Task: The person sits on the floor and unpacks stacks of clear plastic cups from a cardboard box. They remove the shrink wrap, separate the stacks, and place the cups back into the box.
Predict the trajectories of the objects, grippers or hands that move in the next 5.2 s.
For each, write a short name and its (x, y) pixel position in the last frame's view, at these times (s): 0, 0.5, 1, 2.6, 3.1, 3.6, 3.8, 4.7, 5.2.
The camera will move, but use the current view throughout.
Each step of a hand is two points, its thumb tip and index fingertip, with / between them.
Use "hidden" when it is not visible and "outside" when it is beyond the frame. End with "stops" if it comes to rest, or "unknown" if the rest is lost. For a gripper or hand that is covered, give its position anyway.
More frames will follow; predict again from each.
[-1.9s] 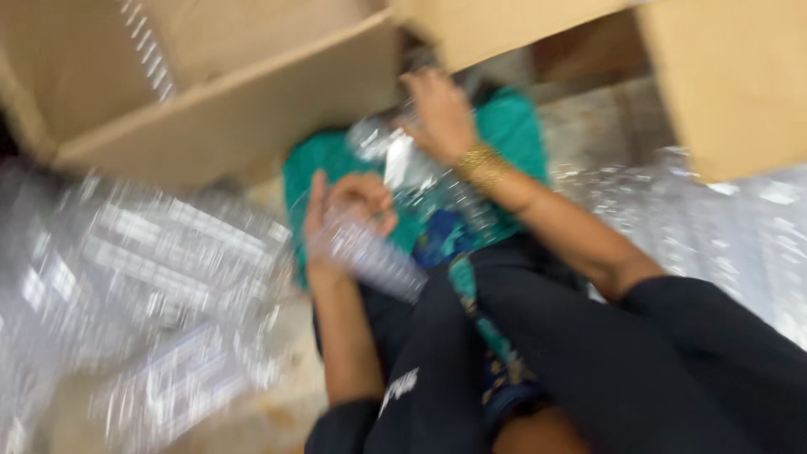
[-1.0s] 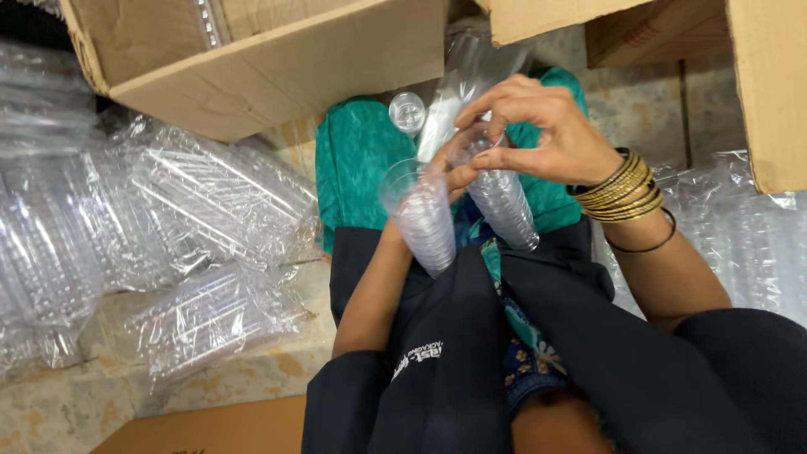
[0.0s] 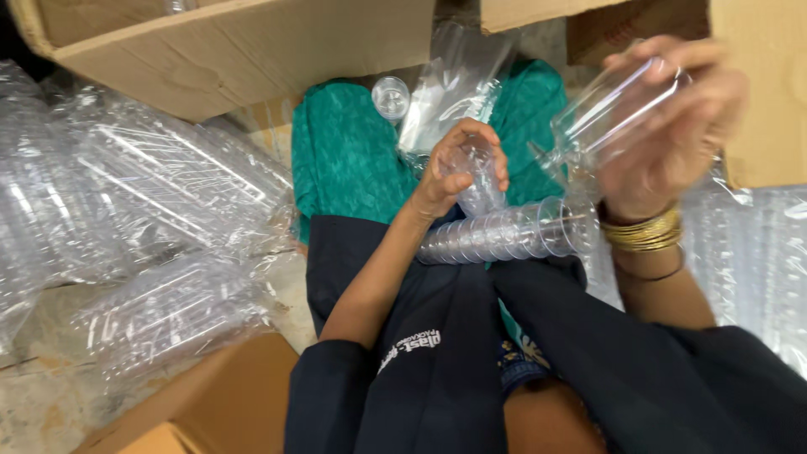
stack of clear plastic cups: (507, 235) (505, 201) (498, 173) outside outside outside outside outside hidden
stack of clear plastic cups: (478, 180) (468, 144) (468, 144) (468, 144) (468, 144) (468, 144) (468, 144) (477, 65) (472, 112)
clear plastic cup: (620, 113) (545, 98) (618, 98) hidden hidden hidden hidden hidden hidden
left hand: (468, 180)/(492, 134) (482, 250)/(475, 195) (477, 223)/(460, 176) outside outside outside (392, 77)/(388, 60) (475, 147)/(452, 92) (440, 180)/(410, 136)
right hand: (683, 115)/(647, 118) (604, 90)/(587, 108) (664, 125)/(639, 121) (473, 137)/(481, 98) (476, 135)/(474, 113) (475, 130)/(472, 126) (482, 130)/(476, 126) (460, 168)/(473, 86) (536, 63)/(533, 29)

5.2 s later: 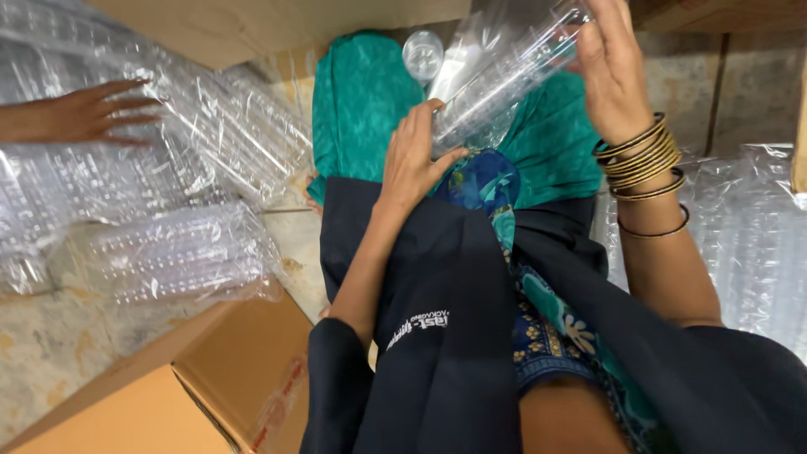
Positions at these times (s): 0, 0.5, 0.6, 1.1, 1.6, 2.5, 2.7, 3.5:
stack of clear plastic cups: (511, 78) (519, 90) (520, 91) (522, 102) (523, 107) stops
left hand: (466, 151)/(440, 100) (448, 143)/(453, 109) (448, 147)/(455, 108) (462, 147)/(467, 106) (473, 140)/(480, 99) (501, 124)/(505, 93) (511, 118)/(510, 91) (539, 101)/(524, 82)
right hand: (592, 26)/outside (592, 55)/(587, 11) (594, 58)/(588, 14) (606, 78)/(584, 43) (601, 88)/(577, 53) (592, 100)/(566, 58) (591, 101)/(561, 65) (589, 108)/(546, 69)

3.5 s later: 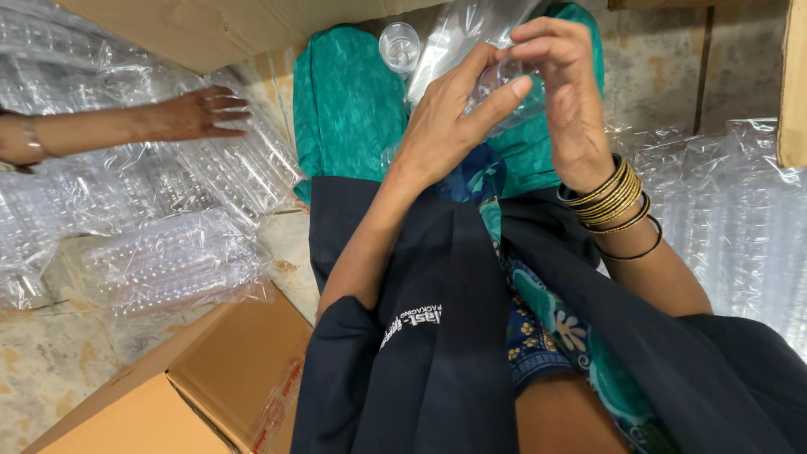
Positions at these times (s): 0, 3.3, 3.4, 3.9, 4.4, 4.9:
stack of clear plastic cups: (504, 96) (459, 150) (458, 145) (474, 127) (507, 119) (500, 124)
clear plastic cup: hidden hidden hidden outside (564, 103) (545, 116)
left hand: (516, 88)/(502, 70) (458, 188)/(465, 120) (461, 185)/(462, 127) (469, 176)/(459, 111) (486, 171)/(476, 105) (516, 171)/(531, 79)

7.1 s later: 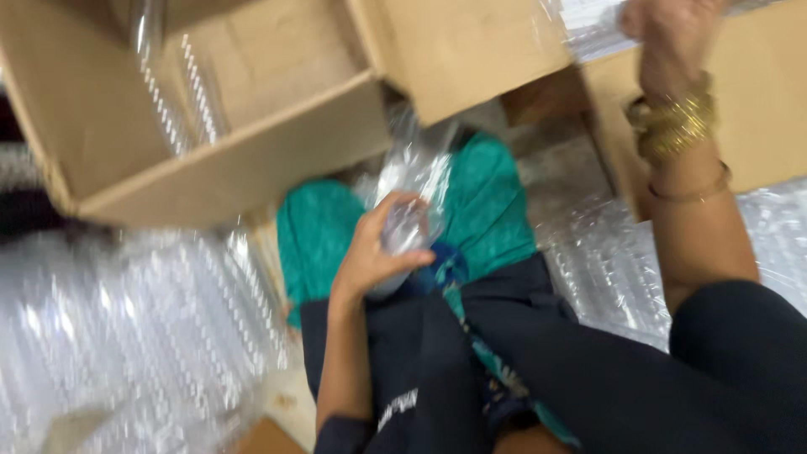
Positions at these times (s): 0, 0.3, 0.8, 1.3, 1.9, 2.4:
stack of clear plastic cups: (403, 237) (421, 236) (440, 232) (405, 215) (184, 4) (233, 68)
clear plastic cup: hidden (500, 185) (467, 212) hidden hidden hidden
left hand: (433, 261)/(421, 206) (462, 260)/(451, 204) (442, 289)/(414, 205) (409, 261)/(378, 226) (232, 15)/outside (266, 72)/(239, 73)

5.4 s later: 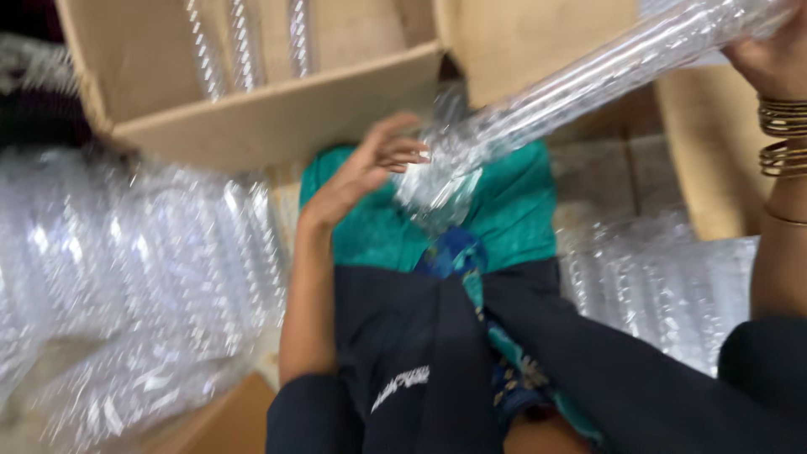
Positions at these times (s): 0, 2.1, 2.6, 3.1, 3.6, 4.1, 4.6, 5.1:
long stack of clear plastic cups: (605, 76) (480, 150) (478, 152) (475, 155) (480, 150) (478, 149) (473, 154) (432, 182)
left hand: (398, 184)/(408, 116) (417, 208)/(420, 174) (428, 199)/(429, 167) (434, 193)/(434, 162) (440, 181)/(443, 154) (449, 171)/(454, 146) (457, 161)/(464, 136) (437, 144)/(458, 106)

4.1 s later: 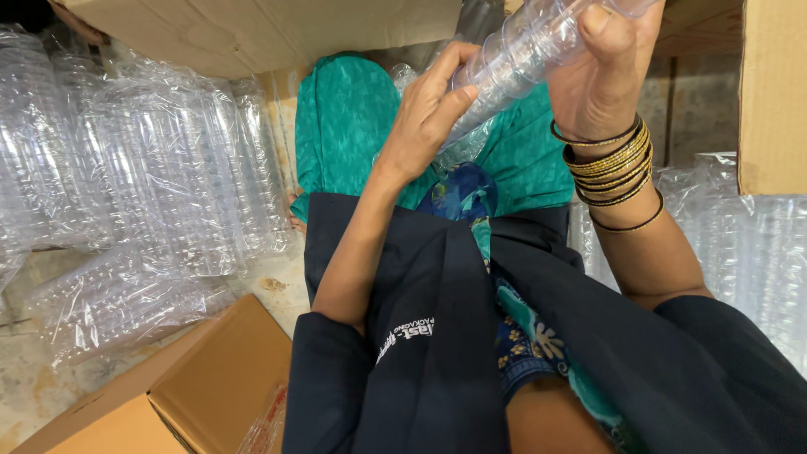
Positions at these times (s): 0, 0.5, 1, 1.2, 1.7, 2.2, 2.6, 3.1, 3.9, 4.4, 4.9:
long stack of clear plastic cups: (511, 63) (505, 68) (451, 101) (415, 98) (391, 90) (411, 84) (442, 84) (484, 92) (289, 25) hidden hidden
short stack of clear plastic cups: hidden hidden (560, 29) (533, 26) (431, 88) (414, 82) (386, 72) (386, 72) (386, 72) (471, 49) (514, 54)
left hand: (473, 89)/(481, 60) (485, 75)/(496, 45) (464, 50)/(493, 4) (392, 48)/(441, 9) (342, 44)/(401, 13) (394, 12)/outside (434, 59)/(423, 2) (412, 163)/(391, 124) (330, 47)/outside unknown
right hand: (597, 14)/outside (587, 29)/outside (517, 69)/(531, 31) (539, 53)/(559, 31) (416, 125)/(435, 39) (435, 75)/(451, 4) (492, 31)/(487, 40) (560, 22)/(570, 23) (475, 47)/(479, 26) (463, 113)/(469, 52) (475, 123)/(467, 70)

